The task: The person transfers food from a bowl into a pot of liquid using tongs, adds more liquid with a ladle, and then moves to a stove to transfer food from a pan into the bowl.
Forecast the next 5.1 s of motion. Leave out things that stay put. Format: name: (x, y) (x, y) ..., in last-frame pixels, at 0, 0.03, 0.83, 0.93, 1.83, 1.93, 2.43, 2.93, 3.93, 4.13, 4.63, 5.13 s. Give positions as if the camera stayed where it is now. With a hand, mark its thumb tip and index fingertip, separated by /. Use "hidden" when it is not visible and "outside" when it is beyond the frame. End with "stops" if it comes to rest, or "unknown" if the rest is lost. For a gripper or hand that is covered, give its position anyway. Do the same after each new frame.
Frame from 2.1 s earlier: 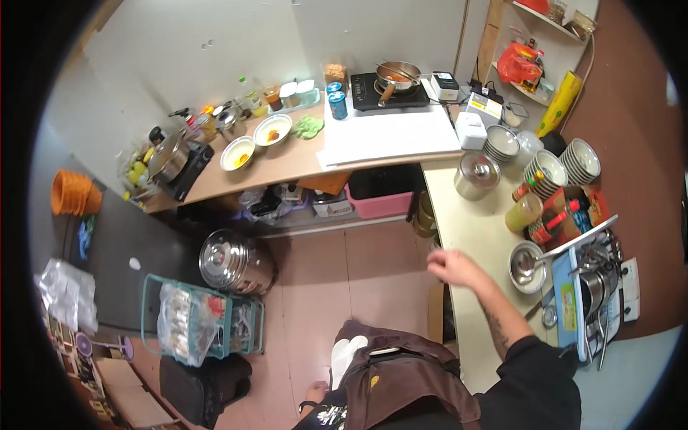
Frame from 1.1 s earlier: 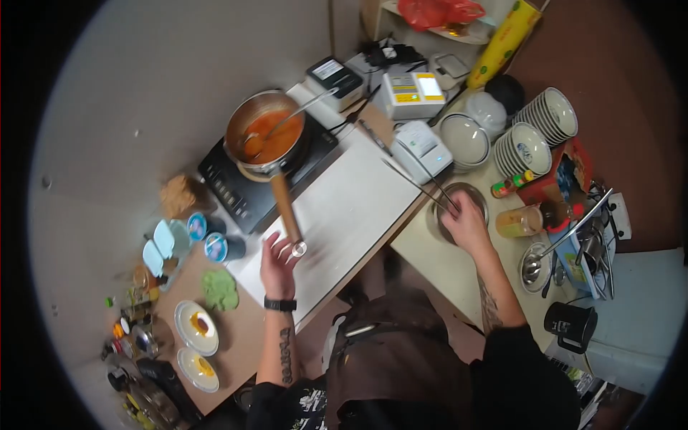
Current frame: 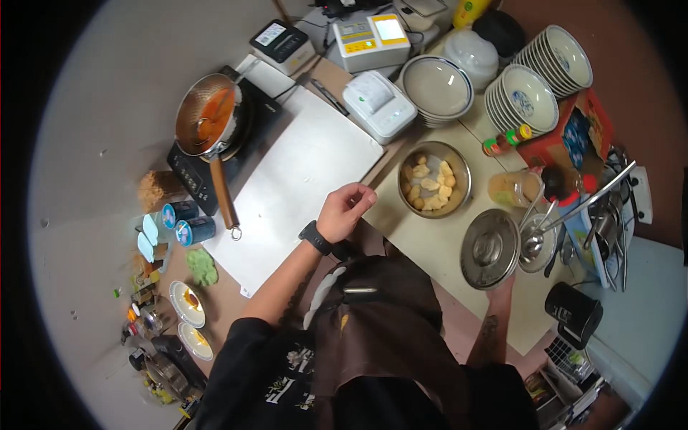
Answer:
steel saucepan with wooden handle: (209, 114) (209, 114) (210, 115) (212, 117) (314, 186) (317, 186) (319, 192) (331, 193) (334, 191) (341, 191) (329, 189) (323, 190)
metal tongs: hidden hidden (492, 260) (488, 242) (443, 186) (447, 189) (449, 188) (449, 183) (421, 191) (384, 202) (436, 201) (432, 194)
small round steel lid: (490, 248) (487, 256) (458, 250) stops
small steel ladle: (218, 104) (218, 104) (228, 90) (229, 93) (348, 183) (352, 185) (350, 191) (362, 195) (361, 194) (368, 195) (359, 192) (357, 194)
pair of round fish balls: hidden hidden hidden hidden hidden hidden hidden hidden (394, 161) (360, 177) (349, 187) (348, 183)
left hand: (370, 198)/(370, 199) (375, 202)/(375, 203) (225, 170)/(232, 170) (228, 182)/(235, 181) (328, 282)/(328, 280) (330, 282)/(329, 280) (332, 286)/(329, 285) (337, 287)/(334, 286) (334, 284)/(331, 283) (340, 285)/(336, 283) (333, 285)/(329, 283) (330, 284)/(327, 284)
right hand: (499, 254)/(496, 242) (502, 261)/(497, 250) (485, 290)/(488, 285) (496, 272)/(501, 262) (472, 195)/(470, 187) (482, 198)/(479, 193) (486, 193)/(484, 195) (483, 191)/(484, 192) (482, 204)/(477, 194) (434, 197)/(434, 196) (480, 205)/(479, 205) (463, 205)/(460, 205)

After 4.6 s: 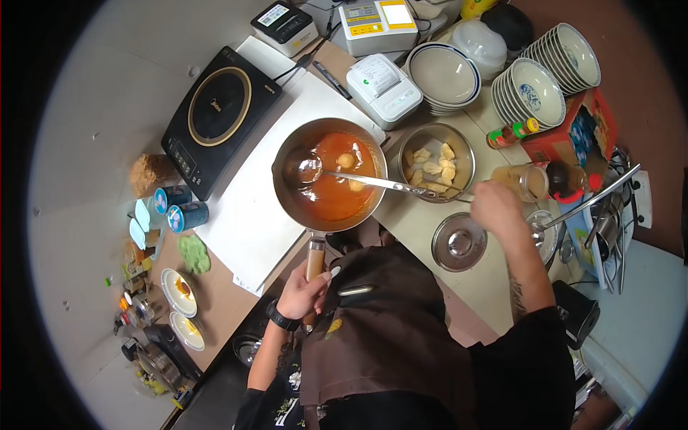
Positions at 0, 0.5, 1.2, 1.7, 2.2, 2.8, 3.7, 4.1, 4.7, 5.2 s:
steel saucepan with wooden handle: (329, 174) (322, 175) (328, 177) (329, 180) (348, 180) (348, 184) (350, 187) (344, 187) (352, 184) (350, 184)
metal tongs: (444, 189) (436, 183) (450, 178) (455, 188) (416, 175) (453, 159) (463, 190) (463, 185) (473, 188) (450, 165)
small steel ladle: (360, 178) (359, 180) (363, 183) (364, 185) (378, 188) (378, 192) (378, 195) (372, 193) (381, 192) (379, 192)
left hand: (330, 275)/(326, 273) (327, 275)/(324, 274) (330, 276)/(326, 276) (330, 278)/(327, 277) (339, 277)/(335, 274) (340, 280)/(335, 276) (343, 283)/(340, 276) stops
right hand: (486, 197)/(484, 197) (468, 196)/(464, 196) (485, 195)/(483, 191) (492, 201)/(488, 197) (457, 189)/(454, 182) (488, 178)/(487, 174) (500, 195)/(499, 194) (497, 194)/(495, 194) (498, 197)/(494, 191) (482, 173)/(483, 174)

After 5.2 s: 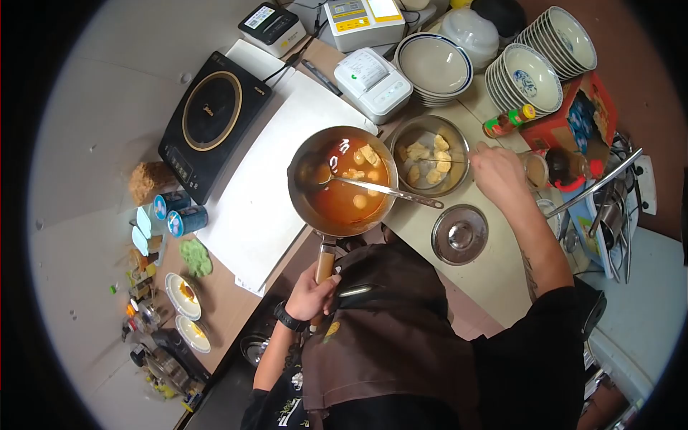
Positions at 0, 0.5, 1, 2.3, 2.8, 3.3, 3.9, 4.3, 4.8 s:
steel saucepan with wooden handle: (342, 181) (343, 179) (343, 177) (334, 183) (330, 182) (337, 180) (308, 207) (271, 301) (288, 395)
metal tongs: (444, 156) (454, 152) (464, 160) (429, 162) (427, 160) (398, 179) (424, 165) hidden hidden
small steel ladle: (372, 187) (372, 185) (372, 183) (364, 189) (361, 187) (366, 185) (339, 205) (288, 288) (287, 391)
left hand: (339, 278)/(337, 272) (338, 276)/(337, 268) (341, 275)/(340, 266) (334, 280)/(332, 273) (333, 278)/(330, 272) (335, 276)/(333, 269) (328, 303)/(324, 300) (326, 365)/(326, 361) (332, 411)/(334, 408)
right hand: (478, 162)/(479, 164) (503, 164)/(499, 163) (507, 169)/(504, 166) (475, 172)/(471, 167) (461, 170)/(458, 166) (447, 191)/(439, 181) (457, 185)/(459, 174) (347, 213)/(345, 207) (291, 355)/(286, 348)

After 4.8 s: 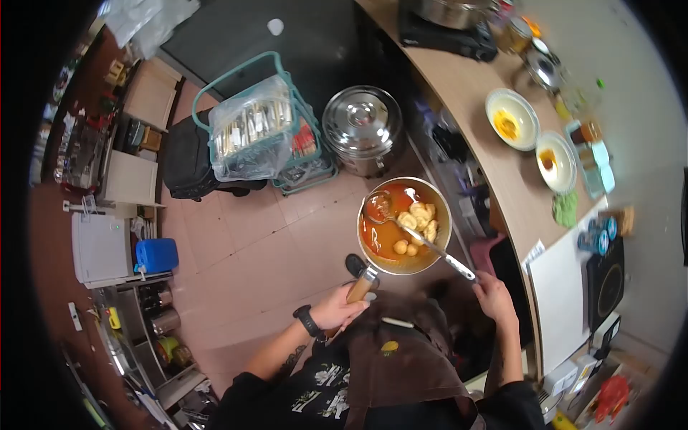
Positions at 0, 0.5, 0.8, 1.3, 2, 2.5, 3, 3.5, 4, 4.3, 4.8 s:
steel saucepan with wooden handle: (403, 226) (330, 194) (332, 183) (338, 171) (338, 157) (391, 207) (459, 307) (431, 279) (339, 199) (324, 178) (328, 168)
large steel stockpot lid: (361, 121) (355, 118) (354, 114) (391, 92) hidden hidden hidden hidden (382, 94) stops
long steel ladle: outside outside outside outside outside outside outside outside (445, 202) (385, 141) (389, 131)
small steel ladle: (419, 238) (345, 192) (349, 177) (358, 167) (356, 168) (410, 220) (467, 309) (445, 289) (355, 207) (334, 179) (340, 166)
left hand: (369, 303)/(366, 300) (333, 246)/(334, 241) (346, 218)/(341, 217) (352, 202)/(348, 201) (310, 220)/(309, 219) (339, 265)/(335, 258) (397, 342)/(400, 343) (378, 330)/(377, 329) (317, 261)/(316, 259) (313, 230)/(311, 228) (327, 211)/(325, 210)
right hand: (477, 285)/(478, 274) (365, 125)/(363, 110) (360, 114)/(356, 104) (398, 93)/(396, 88) (447, 286)/(448, 288) outside outside outside (468, 276)/(481, 271) (403, 154)/(403, 146) (388, 133)/(392, 129)

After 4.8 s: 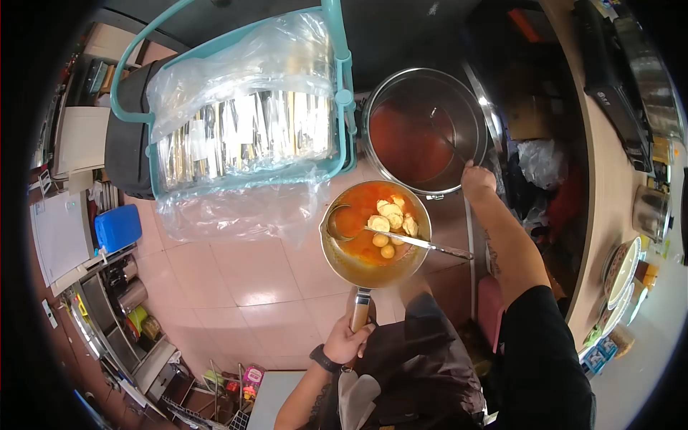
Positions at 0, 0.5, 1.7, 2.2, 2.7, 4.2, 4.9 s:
steel saucepan with wooden handle: (375, 233) (369, 226) (385, 216) (389, 216) (390, 203) (409, 176) (392, 192)
long steel ladle: (451, 145) (446, 173) (459, 148) (446, 174) (453, 168) (473, 152) (450, 171)
small steel ladle: (398, 236) (397, 230) (413, 221) (416, 220) (417, 210) (433, 183) (420, 200)
left hand: (372, 327)/(368, 322) (368, 322)/(364, 316) (383, 311)/(379, 307) (385, 309)/(381, 304) (383, 297)/(380, 293) (401, 264)/(396, 264) (386, 282)/(384, 276)
right hand: (468, 172)/(471, 163) (469, 197)/(469, 200) (474, 176)/(476, 170) (464, 186)/(461, 187) (504, 220)/(496, 215) (520, 227)/(520, 203) (474, 188)/(468, 185)

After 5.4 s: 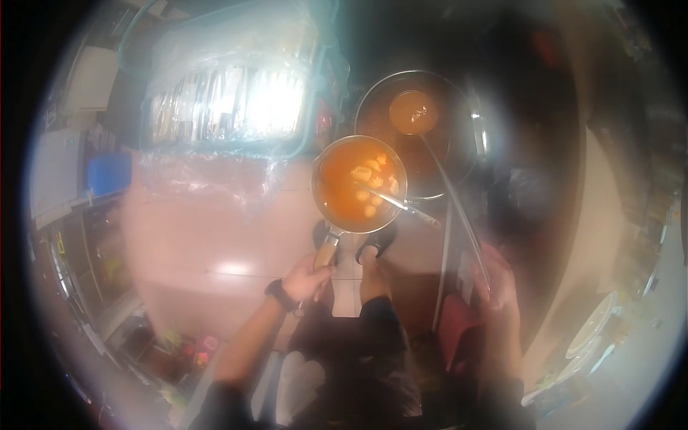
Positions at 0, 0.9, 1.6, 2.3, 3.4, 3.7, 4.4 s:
steel saucepan with wooden handle: (359, 184) (381, 165) (371, 175) (365, 181) (375, 172) (361, 194) (411, 327)
long steel ladle: (446, 181) (450, 206) (449, 197) (449, 190) (476, 209) (474, 264) (446, 407)
small steel ladle: (387, 198) (418, 185) (404, 191) (398, 198) (412, 194) (399, 216) hidden
left hand: (333, 269)/(333, 265) (357, 247)/(350, 253) (348, 259)/(346, 259) (340, 265)/(340, 260) (350, 259)/(346, 262) (333, 289)/(335, 277) (331, 391)/(329, 384)
right hand: (487, 255)/(481, 241) (486, 323)/(492, 300) (449, 208)/(449, 195) (485, 273)/(479, 255) (488, 316)/(495, 298) (463, 261)/(466, 245) outside

